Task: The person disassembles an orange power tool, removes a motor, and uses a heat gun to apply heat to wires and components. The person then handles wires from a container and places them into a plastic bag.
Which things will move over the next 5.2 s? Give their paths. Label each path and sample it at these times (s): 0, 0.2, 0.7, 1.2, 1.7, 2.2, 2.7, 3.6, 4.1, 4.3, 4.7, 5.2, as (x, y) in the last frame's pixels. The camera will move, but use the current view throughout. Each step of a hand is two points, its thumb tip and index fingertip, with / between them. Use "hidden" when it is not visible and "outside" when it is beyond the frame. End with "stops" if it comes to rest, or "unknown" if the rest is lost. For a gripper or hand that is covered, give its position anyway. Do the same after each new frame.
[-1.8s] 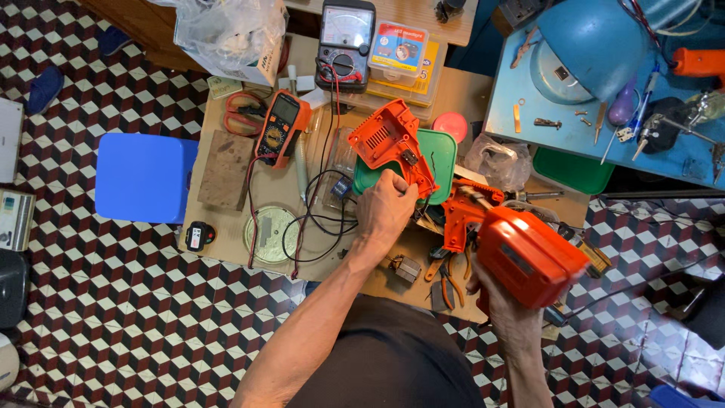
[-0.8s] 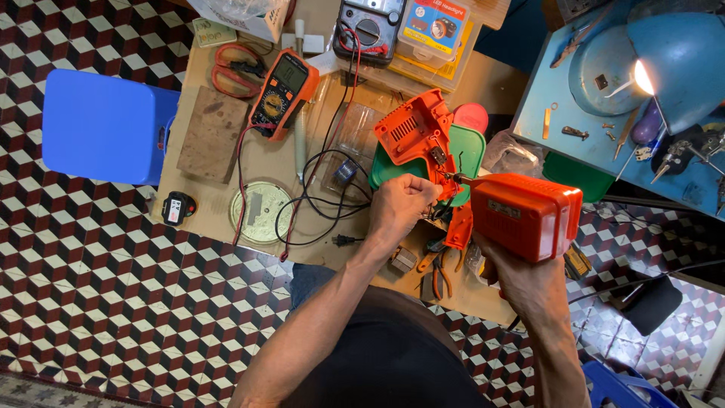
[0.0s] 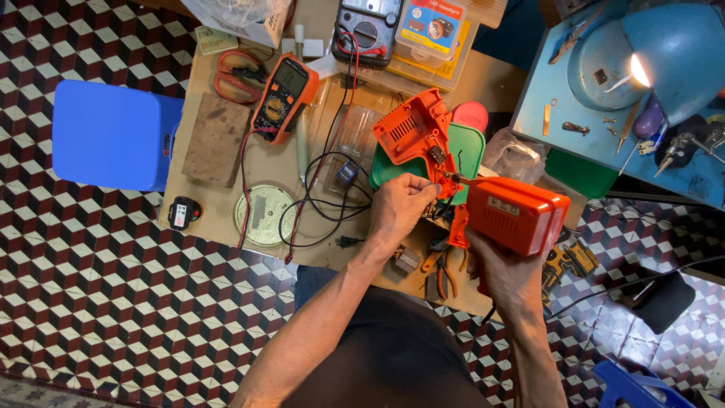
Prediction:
orange soldering gun: (515, 218) (523, 222) (530, 229) stops

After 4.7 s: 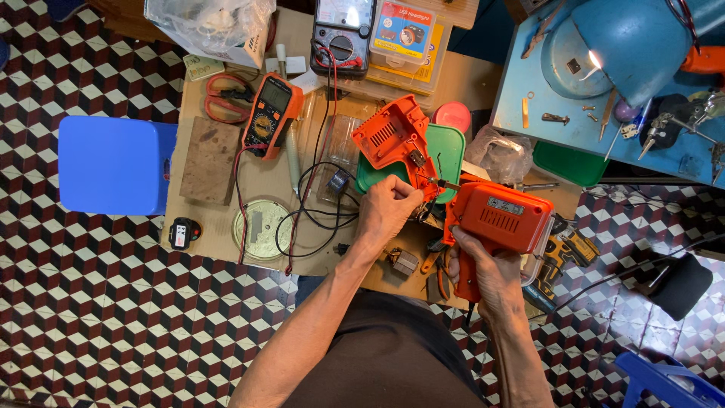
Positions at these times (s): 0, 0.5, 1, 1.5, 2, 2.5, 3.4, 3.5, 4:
orange soldering gun: (502, 219) (505, 217) (525, 240) (526, 262) (537, 247) stops
small black switch with wires: (417, 159) (415, 160) (417, 163) (414, 164) (426, 163) (449, 152) (463, 163) (461, 164) (449, 171)
left hand: (421, 192)/(411, 197) (419, 194)/(415, 200) (421, 193)/(415, 200) (420, 191)/(419, 191) (430, 198)/(431, 194) (445, 189)/(439, 184) (451, 175)/(458, 164) (447, 183)/(451, 170) (445, 185)/(444, 171)
right hand: (457, 234)/(458, 231) (461, 233)/(461, 226) (475, 254)/(480, 241) (514, 279)/(541, 286) (437, 203)/(443, 203) (449, 182)/(447, 181) (479, 193)/(479, 184) (474, 195)/(473, 185) (463, 193)/(464, 181)

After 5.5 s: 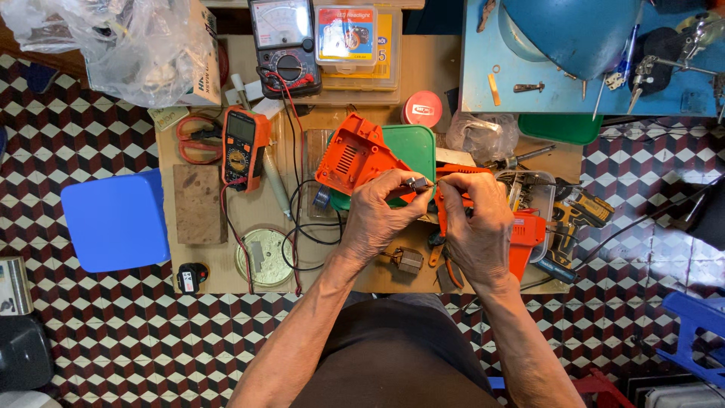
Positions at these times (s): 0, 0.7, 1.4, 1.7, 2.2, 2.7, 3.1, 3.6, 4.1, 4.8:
small black switch with wires: (418, 184) (422, 178) (417, 182) (417, 184) (421, 187) (417, 185) (416, 180) (419, 176) (410, 182) (386, 153)
left hand: (426, 195)/(421, 181) (429, 188)/(424, 174) (424, 188)/(423, 166) (424, 190)/(424, 165) (418, 196)/(427, 172) (420, 193)/(423, 171) (423, 192)/(424, 176) (424, 186)/(422, 169) (419, 193)/(416, 176) (393, 159)/(403, 159)
right hand: (441, 186)/(450, 181) (444, 178)/(450, 175) (451, 181)/(440, 177) (444, 179)/(437, 176) (438, 184)/(438, 178) (443, 179)/(434, 185) (439, 181)/(429, 185) (437, 198)/(433, 191) (441, 174)/(440, 176) (407, 171)/(410, 152)

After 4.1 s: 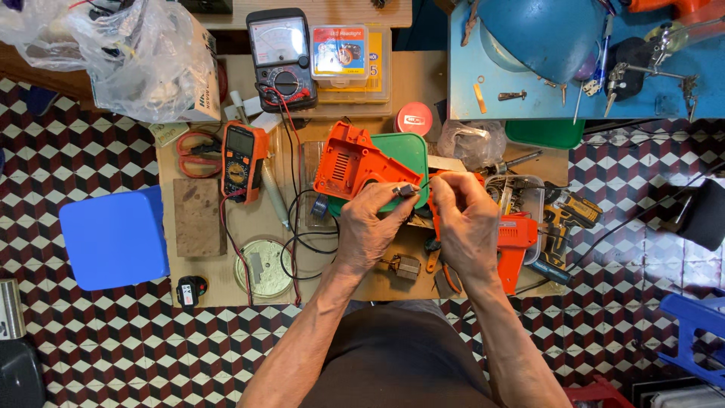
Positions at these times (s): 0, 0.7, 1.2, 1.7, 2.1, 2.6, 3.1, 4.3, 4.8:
orange soldering gun: (515, 236) (515, 236) (515, 236) (515, 236) (515, 236) (519, 225) (545, 241) (486, 234) (487, 234)
small black switch with wires: (404, 190) (381, 163) (384, 163) (385, 166) (388, 166) (375, 165) (381, 167) stops
left hand: (414, 201)/(410, 185) (388, 169)/(398, 169) (377, 165)/(392, 169) (376, 165)/(388, 169) (380, 170)/(389, 167) (367, 168)/(373, 165) (375, 171)/(375, 164) (381, 167)/(381, 164) (383, 168)/(382, 164)
right hand: (434, 182)/(434, 183) (401, 180)/(403, 161) (402, 177)/(404, 168) (398, 177)/(400, 170) (410, 182)/(411, 167) (500, 249)/(538, 246) (521, 260)/(548, 247) (439, 247)/(441, 241) (440, 246)/(441, 242)

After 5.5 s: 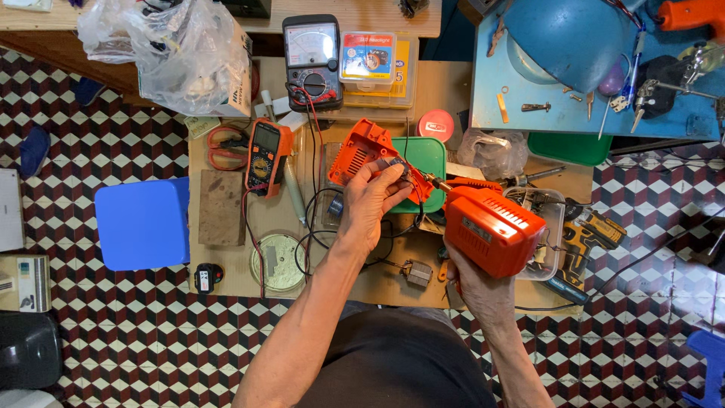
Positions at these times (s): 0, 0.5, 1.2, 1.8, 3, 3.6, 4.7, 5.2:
orange soldering gun: (493, 231) (493, 230) (494, 229) (494, 227) (504, 223) (540, 261) stops
small black switch with wires: (397, 167) (396, 166) (397, 166) (399, 168) (405, 174) (401, 166) (406, 174) (420, 190)
left hand: (396, 169)/(395, 164) (395, 168)/(394, 163) (397, 168)/(394, 164) (400, 170)/(393, 165) (406, 175)/(397, 170) (407, 174)/(401, 162) (408, 186)/(407, 171) (419, 201)/(418, 187)
right hand: (446, 248)/(448, 243) (447, 247)/(447, 244) (448, 244)/(448, 244) (449, 244)/(451, 238) (458, 235)/(457, 229) (531, 279)/(566, 277) (505, 162)/(495, 163) (455, 197)/(442, 195)

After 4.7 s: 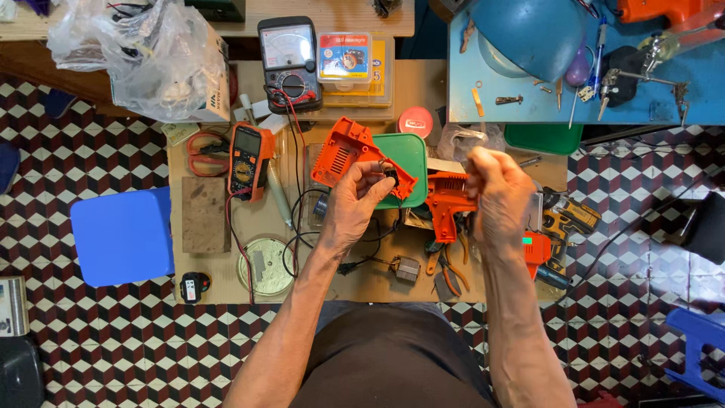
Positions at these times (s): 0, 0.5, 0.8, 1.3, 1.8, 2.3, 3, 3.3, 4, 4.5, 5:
small black switch with wires: (387, 172) (401, 187) (404, 191) (399, 189) (372, 198) (338, 192) (362, 187) (348, 198) hidden hidden hidden
black power cord: (304, 233) (304, 233) (304, 233) (304, 233) (303, 240) (295, 238) (293, 237) (292, 241) (313, 246) (324, 241) (326, 232)
left hand: (390, 184)/(388, 169) (401, 198)/(399, 184) (403, 202)/(403, 188) (399, 199)/(395, 180) (370, 206)/(370, 193) (325, 193)/(345, 181) (332, 229)/(349, 218) (345, 267)/(345, 241) (364, 267)/(374, 242) (308, 240)/(317, 233) (286, 247)/(295, 226)
right hand: (482, 155)/(473, 157) (436, 192)/(424, 191) (425, 192)/(416, 194) (422, 194)/(416, 195) (369, 221)/(375, 216) (382, 219)/(369, 216) (369, 224)/(361, 222) (370, 216)/(357, 215) (402, 240)/(392, 223) (316, 274)/(340, 250) (314, 274)/(312, 268)

